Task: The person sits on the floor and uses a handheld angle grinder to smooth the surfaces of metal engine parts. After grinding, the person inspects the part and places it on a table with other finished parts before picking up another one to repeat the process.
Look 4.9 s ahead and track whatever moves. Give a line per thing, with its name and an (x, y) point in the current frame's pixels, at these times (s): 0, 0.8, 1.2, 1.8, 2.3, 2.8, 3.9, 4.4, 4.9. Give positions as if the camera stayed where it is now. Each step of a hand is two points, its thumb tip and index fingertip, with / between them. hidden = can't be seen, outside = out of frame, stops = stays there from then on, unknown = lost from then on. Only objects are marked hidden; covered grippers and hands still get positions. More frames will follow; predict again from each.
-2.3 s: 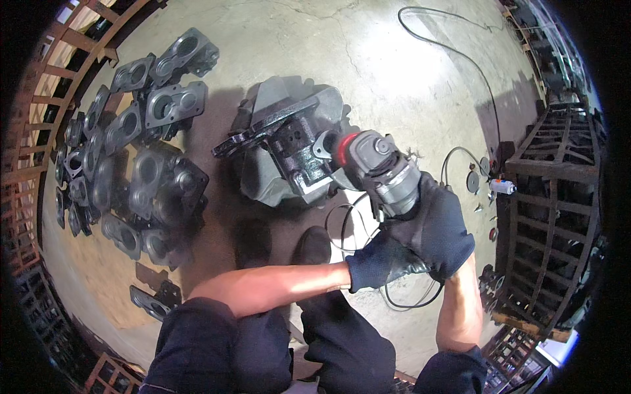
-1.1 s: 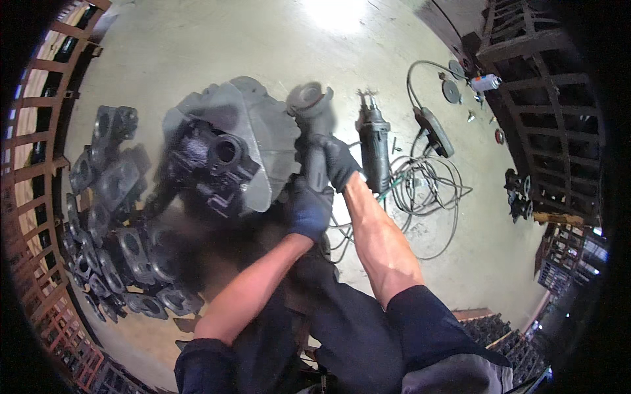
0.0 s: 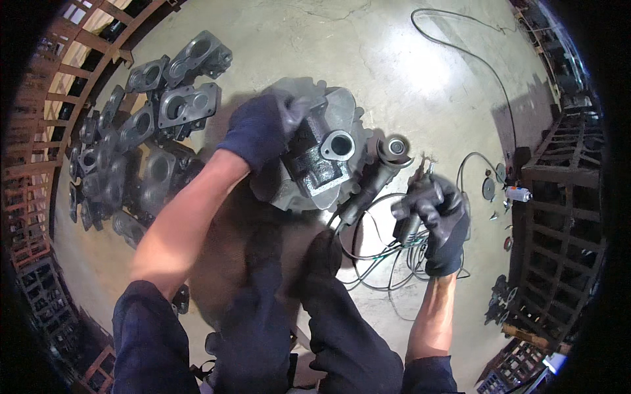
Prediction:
small metal cylindrical plug gauge: (414, 202) (369, 139) (362, 144) (356, 140) (402, 216) (383, 222) hidden hidden hidden
left hand: (303, 102)/(287, 108) (318, 103)/(307, 108) (321, 100)/(308, 110) (323, 97)/(308, 100) (334, 149)/(325, 103) (319, 144)/(299, 107) unknown
right hand: (426, 198)/(423, 182) (351, 153)/(367, 117) (355, 137)/(355, 125) (342, 150)/(357, 135) (420, 208)/(419, 207) (395, 220)/(395, 218) unknown

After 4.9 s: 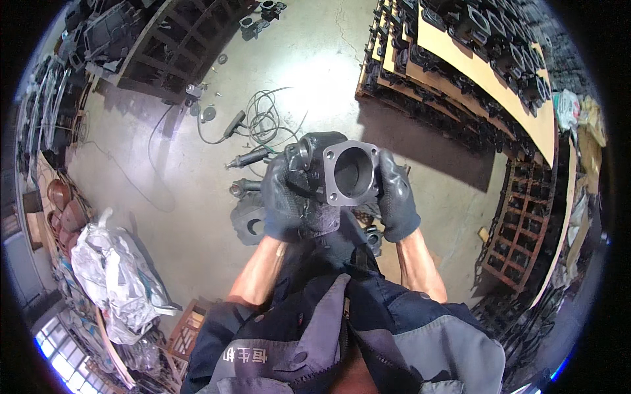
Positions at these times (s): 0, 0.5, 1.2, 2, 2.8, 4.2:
black cast metal flanged housing: (335, 177) (370, 193) (384, 160) (469, 102) (506, 92) (559, 196)
left hand: (290, 161)/(301, 148) (319, 152)/(347, 149) (356, 128)/(379, 129) (437, 55)/(451, 74) (532, 120)/(532, 111) (568, 181)/(567, 175)
right hand: (380, 159)/(363, 157) (431, 194)/(405, 176) (442, 168)/(427, 150) (509, 113)/(502, 103) (489, 114)/(483, 116) (553, 204)/(552, 202)

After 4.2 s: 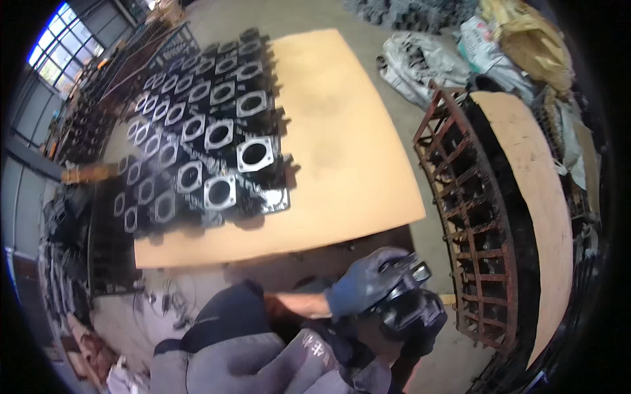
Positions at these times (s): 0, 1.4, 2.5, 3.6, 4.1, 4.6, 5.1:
black cast metal flanged housing: (406, 295) (474, 107) (340, 24) (276, 43) stops
left hand: (408, 263)/(411, 243) (468, 93)/(453, 85) (340, 34)/(329, 35) (285, 36)/(278, 41) (280, 38)/(273, 43) stops
right hand: (418, 302)/(419, 296) (473, 114)/(466, 109) (341, 14)/(341, 18) (273, 41)/(275, 42) (269, 42)/(272, 42) (270, 42)/(272, 44) (268, 34)/(271, 40)

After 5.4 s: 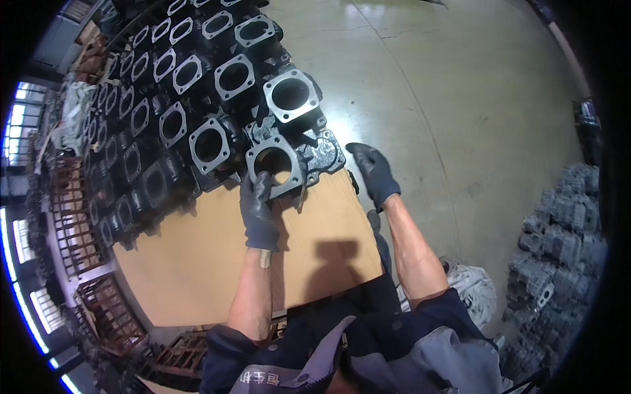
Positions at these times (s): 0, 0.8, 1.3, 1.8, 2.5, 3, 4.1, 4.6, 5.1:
black cast metal flanged housing: (288, 165) (283, 173) (284, 171) (285, 170) (288, 166) (286, 169) (279, 181) stops
left hand: (259, 178)/(260, 169) (264, 201)/(240, 181) (261, 195)/(238, 178) (246, 182)/(248, 173) (238, 188)/(239, 177) (246, 186)/(253, 176) (257, 342)/(256, 343) (211, 366)/(207, 365) (200, 374)/(199, 373)
right hand: (353, 151)/(350, 147) (333, 183)/(332, 155) (335, 176)/(326, 161) (334, 179)/(341, 165) (334, 182)/(342, 158) (336, 182)/(343, 163) (309, 240)/(312, 235) (205, 303)/(207, 297) (161, 310)/(162, 306)

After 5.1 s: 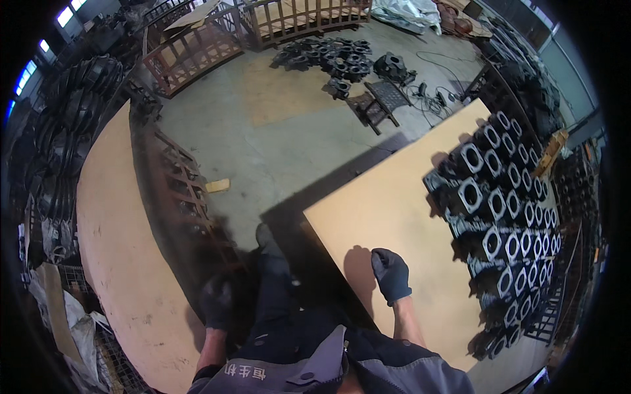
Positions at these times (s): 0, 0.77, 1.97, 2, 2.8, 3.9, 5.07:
black cast metal flanged housing: hidden hidden (362, 65) (362, 65) (362, 65) (362, 65) (397, 52)
left hand: (226, 286)/(222, 279) (189, 175)/(189, 174) (275, 58)/(270, 63) (279, 52)/(275, 57) (330, 60)/(324, 65) (351, 87)/(349, 85) (396, 48)/(395, 50)
right hand: (374, 257)/(375, 254) (344, 191)/(348, 194) (400, 104)/(403, 111) (401, 103)/(403, 111) (432, 82)/(433, 84) (409, 84)/(411, 88) (405, 55)/(403, 59)

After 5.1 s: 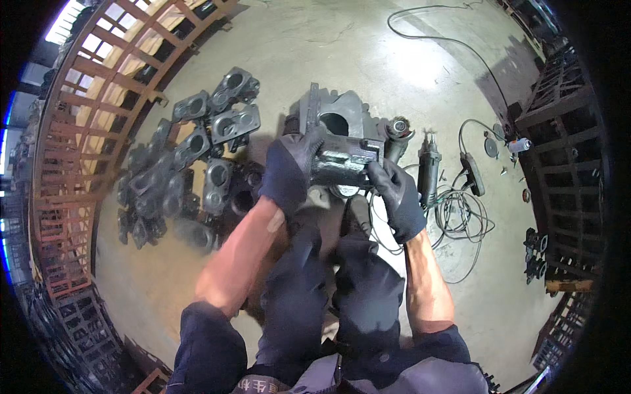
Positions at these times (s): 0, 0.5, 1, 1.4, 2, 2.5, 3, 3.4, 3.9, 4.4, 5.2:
angle grinder with red wire brush: (395, 144) (395, 144) (395, 144) (395, 144) (399, 158) (415, 160) (435, 148) (427, 144) (419, 144) (403, 146) (395, 141)
black cast metal flanged housing: (337, 158) (343, 162) (350, 146) (336, 144) (334, 131) stops
left hand: (327, 141)/(325, 146) (335, 140)/(323, 129) (351, 133)/(345, 110) (338, 110)/(335, 106) (333, 95)/(330, 84) (404, 213)/(391, 189) (437, 199)/(446, 200) (439, 192)/(446, 188) (445, 217)/(444, 211) (450, 203)/(454, 186) (440, 183)/(447, 169)
right hand: (376, 165)/(369, 164) (367, 156)/(358, 152) (374, 137)/(359, 137) (365, 146)/(350, 148) (389, 159)/(395, 167) (408, 164)/(404, 163) (451, 146)/(431, 146) (424, 144)/(430, 143) (416, 154)/(417, 147) (408, 169)/(412, 146) (401, 163)/(407, 138)

